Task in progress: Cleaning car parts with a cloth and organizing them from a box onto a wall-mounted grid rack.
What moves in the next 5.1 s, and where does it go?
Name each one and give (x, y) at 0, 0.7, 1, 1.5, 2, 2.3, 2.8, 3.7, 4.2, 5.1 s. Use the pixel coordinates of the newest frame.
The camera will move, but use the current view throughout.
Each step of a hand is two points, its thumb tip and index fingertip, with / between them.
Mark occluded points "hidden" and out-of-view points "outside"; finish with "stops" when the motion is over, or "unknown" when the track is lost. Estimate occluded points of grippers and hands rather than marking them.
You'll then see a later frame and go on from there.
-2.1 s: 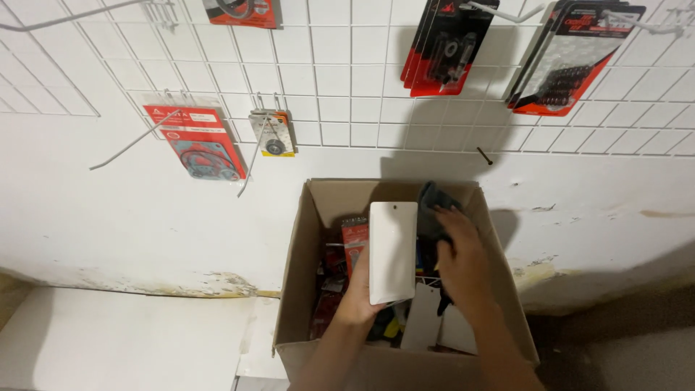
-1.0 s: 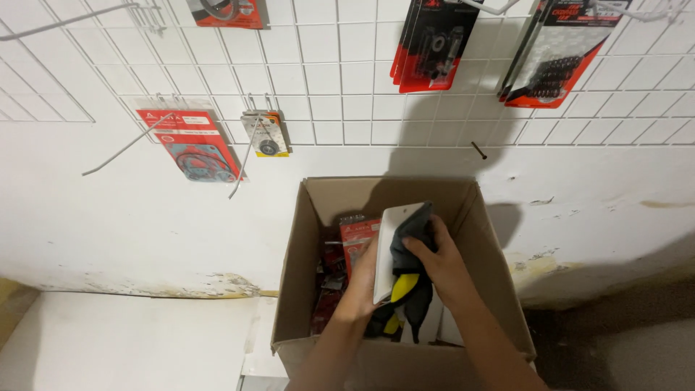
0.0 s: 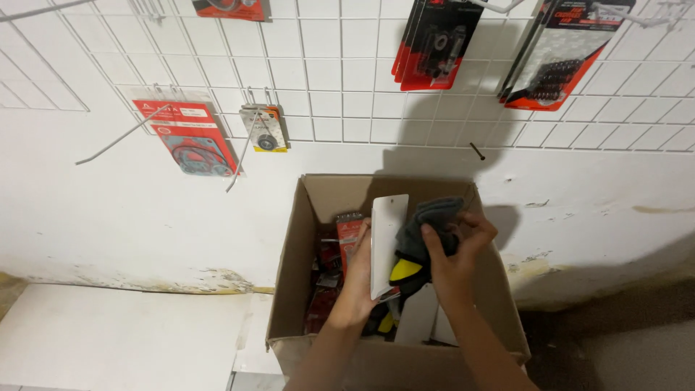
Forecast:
grey blister pack of black springs with white back: (387, 247) (380, 252) (372, 241) (371, 225) (363, 239) (365, 240) (400, 222) (388, 242) (392, 244) (398, 232)
dark grey and yellow cleaning cloth: (421, 244) (399, 226) (412, 274) (375, 251) (409, 251) (396, 262) (421, 283) (405, 212) (401, 211) (427, 196)
left hand: (377, 222)/(384, 228) (372, 235)/(391, 226) (356, 240)/(374, 232) (363, 243)/(364, 227) (350, 227)/(371, 215) (355, 225)/(369, 207) (383, 229)/(385, 219) (377, 215)/(401, 226) (375, 214)/(398, 223) (372, 218)/(400, 222)
right hand: (426, 224)/(464, 218) (380, 250)/(387, 212) (410, 249)/(407, 229) (371, 279)/(360, 251) (426, 269)/(407, 250) (400, 270)/(397, 240) (424, 252)/(423, 234) (402, 243)/(386, 213) (404, 244)/(383, 209) (432, 220)/(413, 189)

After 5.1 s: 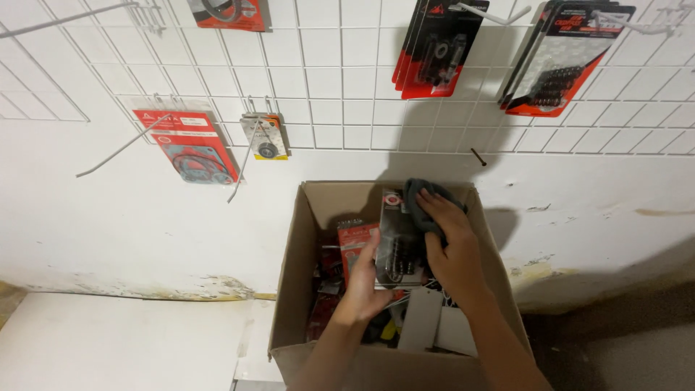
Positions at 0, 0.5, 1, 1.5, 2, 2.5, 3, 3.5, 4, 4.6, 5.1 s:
grey blister pack of black springs with white back: (401, 240) (375, 227) (366, 226) (372, 235) (384, 228) (388, 246) (391, 239) (398, 237) (394, 231) (399, 232) (400, 234)
dark grey and yellow cleaning cloth: (430, 204) (422, 251) (380, 279) (402, 248) (396, 248) (400, 248) (396, 241) (412, 245) stops
left hand: (375, 226)/(403, 230) (349, 224)/(385, 214) (347, 237)/(366, 215) (357, 245)/(394, 234) (361, 254)/(381, 243) (374, 243)/(397, 226) (374, 241)/(403, 235) (382, 237)/(410, 230) (374, 238)/(403, 234) (376, 242)/(405, 238) (378, 243)/(402, 235)
right hand: (435, 229)/(416, 197) (411, 285)/(403, 252) (378, 306)/(375, 277) (407, 293)/(396, 249) (392, 292)/(376, 257) (406, 273)/(396, 235) (394, 257)/(399, 218) (395, 261)/(400, 227) (389, 280)/(387, 241) (393, 267)/(389, 231) (396, 267)/(389, 230)

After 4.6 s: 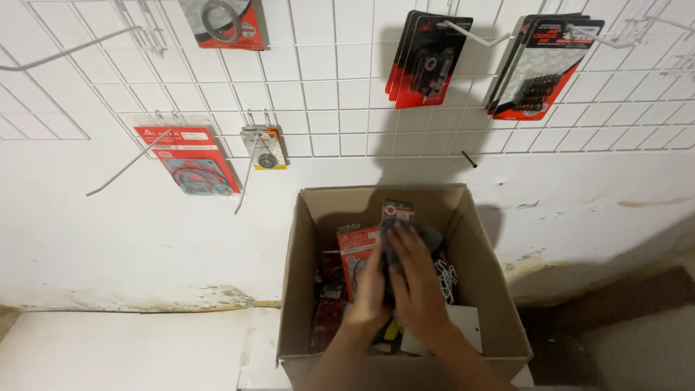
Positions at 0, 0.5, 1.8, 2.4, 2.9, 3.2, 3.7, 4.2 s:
grey blister pack of black springs with white back: (396, 234) (397, 235) (378, 242) (363, 235) (363, 238) (362, 238) (375, 243) (374, 242)
dark grey and yellow cleaning cloth: (412, 245) (407, 246) (403, 247) (389, 279) (373, 289) (372, 289) (382, 241) (410, 278)
left hand: (376, 244)/(402, 239) (377, 244)/(400, 236) (355, 235)/(378, 229) (339, 233)/(367, 215) (346, 241)/(363, 227) (345, 242)/(363, 222) (364, 249)/(376, 220) (354, 236)/(382, 225)
right hand: (393, 266)/(388, 233) (395, 266)/(388, 232) (408, 270)/(397, 231) (394, 301)/(389, 267) (376, 311)/(370, 280) (371, 301)/(365, 280) (383, 254)/(383, 229) (423, 289)/(413, 276)

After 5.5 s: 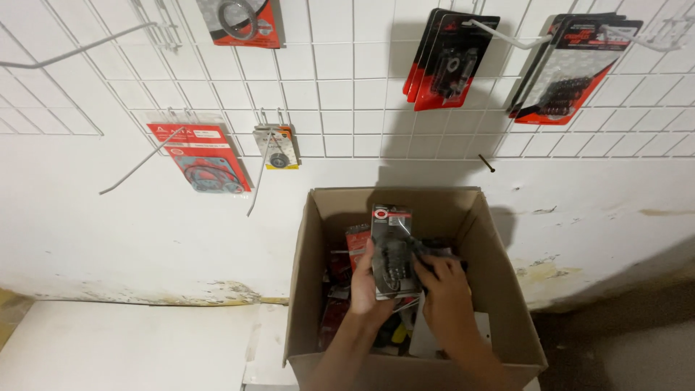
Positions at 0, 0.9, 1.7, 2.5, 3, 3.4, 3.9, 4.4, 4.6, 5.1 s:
grey blister pack of black springs with white back: (394, 252) (384, 243) (406, 252) (406, 259) (388, 249) (377, 249) (388, 251) (403, 239) (396, 247) (407, 262)
dark grey and yellow cleaning cloth: (432, 257) (395, 292) (414, 223) (421, 230) (418, 268) (413, 308) (404, 308) (438, 271) (405, 252) (410, 231)
left hand: (368, 243)/(394, 237) (355, 242)/(373, 215) (392, 247)/(404, 228) (388, 247)/(408, 233) (359, 239)/(392, 226) (358, 244)/(366, 220) (365, 243)/(378, 223) (381, 255)/(398, 232) (375, 253)/(395, 234) (409, 271)/(401, 230)
right hand: (430, 293)/(412, 257) (406, 324)/(384, 291) (425, 251)/(414, 217) (431, 250)/(420, 212) (431, 299)/(410, 263) (404, 320)/(387, 289) (414, 326)/(389, 298) (401, 267)/(393, 237) (407, 277)/(384, 241) (426, 260)/(397, 227)

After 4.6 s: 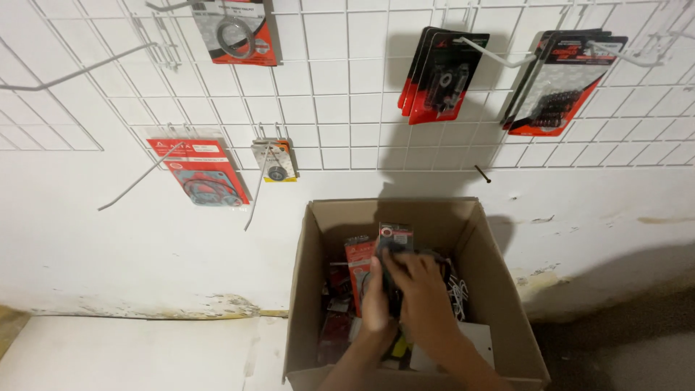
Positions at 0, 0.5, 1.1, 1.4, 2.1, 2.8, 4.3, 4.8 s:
grey blister pack of black springs with white back: (394, 258) (406, 274) (406, 270) (408, 270) (385, 261) (401, 262) (465, 212) (547, 165)
dark grey and yellow cleaning cloth: (404, 264) (407, 240) (425, 243) (435, 240) (426, 319) (435, 302) (495, 279) (495, 279)
left hand: (373, 265)/(394, 246) (408, 283)/(399, 242) (404, 285)/(394, 240) (405, 282)/(395, 241) (365, 257)/(378, 238) (410, 273)/(399, 241) (454, 216)/(454, 199) (523, 152)/(516, 137)
right hand: (406, 289)/(383, 252) (424, 271)/(395, 239) (439, 278)/(417, 240) (443, 264)/(425, 229) (402, 328)/(388, 298) (413, 266)/(414, 228) (496, 202)/(495, 195) (596, 152)/(594, 144)

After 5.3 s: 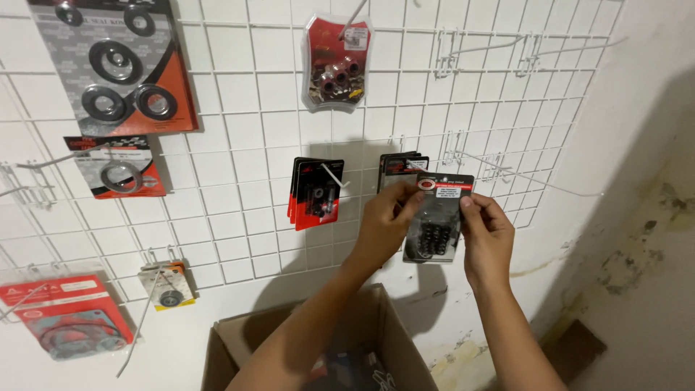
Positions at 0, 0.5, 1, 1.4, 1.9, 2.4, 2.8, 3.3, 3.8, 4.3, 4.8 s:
grey blister pack of black springs with white back: (437, 218) (434, 212) (422, 210) (411, 201) (406, 193) (405, 188) (406, 190) (411, 205) stops
dark grey and yellow cleaning cloth: (345, 374) (345, 374) (345, 374) (345, 374) (345, 374) (345, 374) (345, 374) (345, 374) outside outside (329, 364)
left hand: (422, 194)/(421, 196) (421, 187)/(420, 190) (411, 187)/(408, 189) (400, 179)/(393, 183) (394, 174)/(387, 180) (392, 186)/(384, 185) (390, 198)/(386, 192) (375, 238)/(370, 234) (297, 380)/(298, 376) outside outside
right hand: (465, 199)/(463, 197) (461, 191)/(461, 187) (447, 191)/(448, 184) (432, 191)/(436, 182) (425, 183)/(431, 177) (422, 185)/(429, 176) (424, 195)/(429, 183) (416, 232)/(428, 218) outside/(329, 371) outside (361, 357)/(352, 343)

